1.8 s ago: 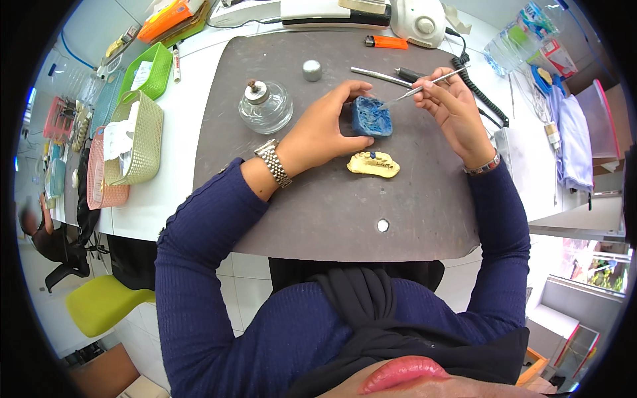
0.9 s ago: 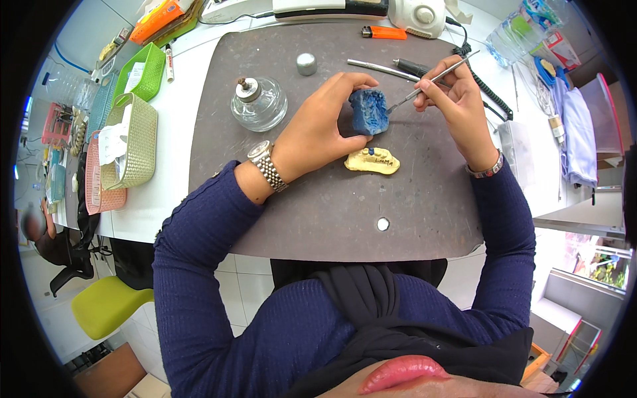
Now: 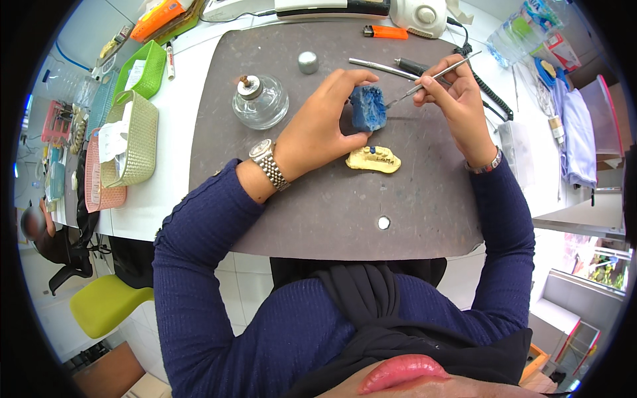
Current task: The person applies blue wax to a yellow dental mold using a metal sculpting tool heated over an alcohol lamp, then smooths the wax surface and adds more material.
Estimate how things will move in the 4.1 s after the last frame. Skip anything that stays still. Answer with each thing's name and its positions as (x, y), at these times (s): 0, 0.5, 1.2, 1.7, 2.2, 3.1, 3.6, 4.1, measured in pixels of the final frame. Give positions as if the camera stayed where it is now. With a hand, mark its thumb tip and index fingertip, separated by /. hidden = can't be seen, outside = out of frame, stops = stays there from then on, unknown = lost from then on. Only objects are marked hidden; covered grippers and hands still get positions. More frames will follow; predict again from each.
blue wax block: (368, 107) (364, 102) (353, 111) stops
metal sculpting tool: (433, 79) (428, 79) (314, 37) (321, 37) (320, 37) (429, 36) (439, 71) (432, 67)
left hand: (364, 132)/(375, 81) (367, 126)/(364, 75) (379, 127)/(367, 74) (386, 134)/(373, 94) (386, 176)/(388, 136) (385, 169)/(386, 146) stops
right hand: (427, 78)/(434, 71) (429, 75)/(433, 69) (316, 30)/(325, 26) (321, 29)/(331, 26) (324, 29)/(332, 25) (431, 31)/(433, 28) (432, 69)/(436, 62) (443, 60)/(442, 57)

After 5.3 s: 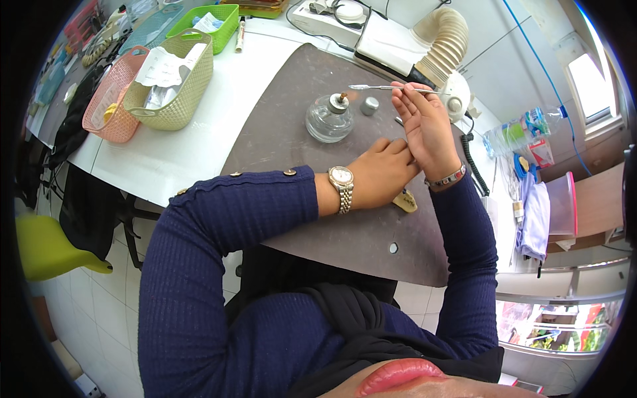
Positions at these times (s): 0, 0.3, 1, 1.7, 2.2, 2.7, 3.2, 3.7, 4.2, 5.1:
yellow dental mold: (405, 201) (405, 201) (405, 201) (405, 201) (405, 201) (405, 201) (405, 201) (405, 201) (405, 201) (409, 216)
metal sculpting tool: (399, 90) (443, 114) (455, 155) (439, 159) (439, 159) (441, 159) (441, 158) (452, 151) (407, 92) (402, 93)
left hand: (401, 183)/(410, 171) (399, 168)/(406, 129) (398, 179)/(416, 138) (396, 182)/(405, 139) (396, 182)/(405, 140) (395, 181)/(408, 136) (406, 197)/(413, 159) (393, 211)/(402, 194) (401, 218)/(407, 204) (405, 225)/(412, 208)
right hand: (411, 87)/(410, 85) (459, 115)/(457, 112) (466, 155)/(464, 152) (446, 157)/(445, 154) (444, 156)/(443, 154) (446, 156)/(446, 153) (448, 156)/(447, 154) (461, 149)/(461, 147) (413, 89)/(414, 87) (415, 90)/(414, 88)

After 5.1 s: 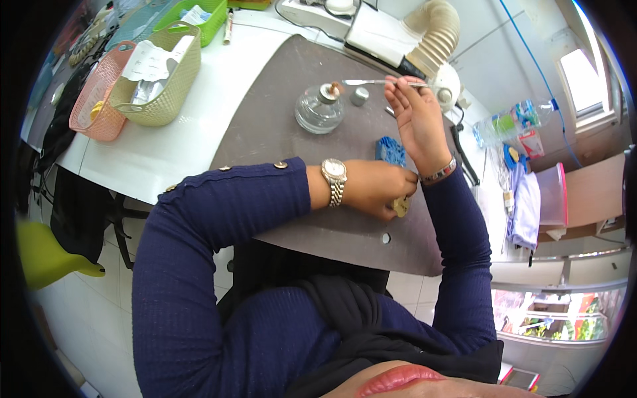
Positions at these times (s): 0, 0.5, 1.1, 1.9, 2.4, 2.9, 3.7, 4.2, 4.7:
yellow dental mold: (400, 206) (409, 192) (416, 182) (427, 171) (427, 170) (426, 170) (425, 170) hidden hidden
metal sculpting tool: (392, 83) (464, 142) (439, 170) (454, 191) (452, 187) (450, 193) stops
left hand: (396, 214)/(402, 198) (387, 207)/(397, 190) (385, 207)/(397, 189) (395, 209)/(412, 182) stops
right hand: (405, 80)/(404, 78) (477, 144)/(469, 139) (453, 167)/(448, 160) (456, 196)/(471, 174) (454, 190)/(469, 170) (454, 195)/(468, 176) (456, 197)/(469, 179) stops

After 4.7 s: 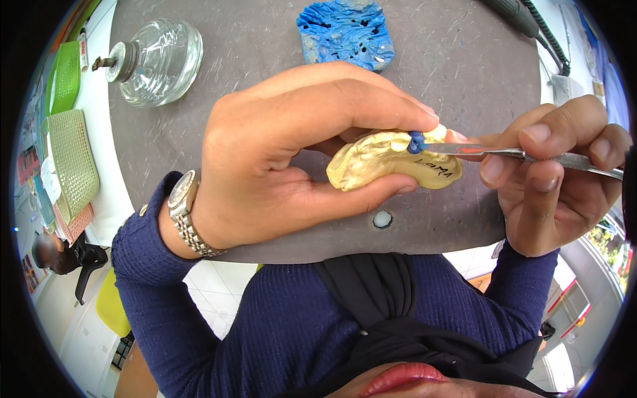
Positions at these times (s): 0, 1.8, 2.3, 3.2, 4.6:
right hand: (549, 173)/(583, 126) (546, 175)/(575, 126) (549, 174)/(574, 125) (554, 175)/(578, 124) (569, 175)/(587, 126)

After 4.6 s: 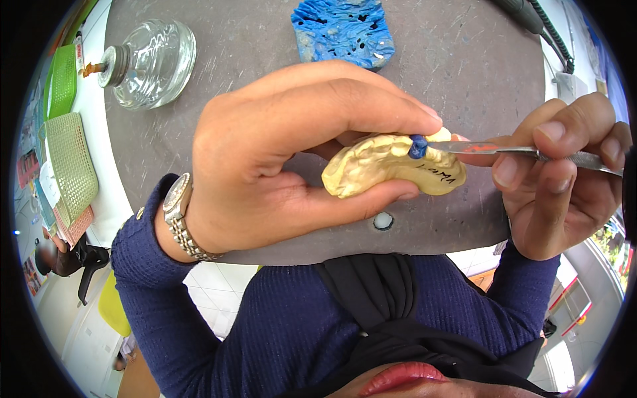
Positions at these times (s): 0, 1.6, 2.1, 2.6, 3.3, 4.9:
yellow dental mold: (394, 164) (398, 186) (402, 189) (395, 149) (405, 105) (411, 157)
metal sculpting tool: (530, 151) (546, 70) (548, 66) (543, 41) (526, 9) outside
left hand: (380, 193)/(421, 124) (386, 220)/(426, 158) (392, 220)/(429, 154) (388, 172)/(400, 131) (409, 138)/(413, 90) (398, 185)/(420, 145)
right hand: (574, 175)/(592, 124) (554, 68)/(553, 38) (561, 67)/(560, 44) (561, 44)/(555, 35) outside unknown

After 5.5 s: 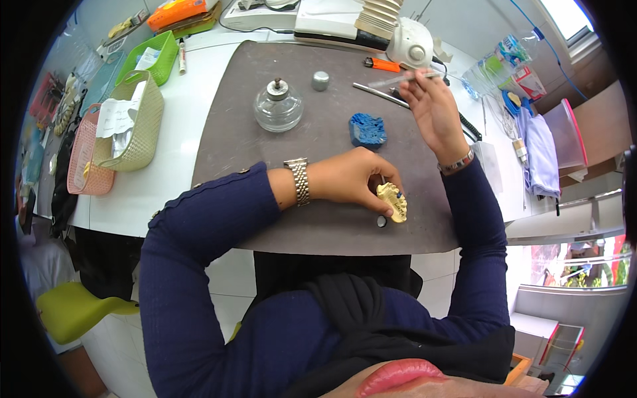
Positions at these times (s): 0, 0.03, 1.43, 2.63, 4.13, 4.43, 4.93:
yellow dental mold: (393, 202) (395, 203) (389, 192) (375, 196) (389, 197) (397, 184) (385, 170)
metal sculpting tool: (404, 79) (415, 87) (411, 112) (469, 110) (335, 61) (393, 87) (432, 131)
left hand: (388, 214)/(396, 197) (388, 215)/(397, 197) (386, 205)/(395, 184) (372, 207)/(381, 187) (382, 208)/(391, 191) (394, 199)/(399, 178) (383, 188)/(396, 151)
right hand: (414, 71)/(411, 68) (421, 81)/(418, 78) (414, 109)/(414, 106) (479, 107)/(477, 105) (336, 57)/(343, 53) (414, 77)/(409, 71) (449, 121)/(445, 112)

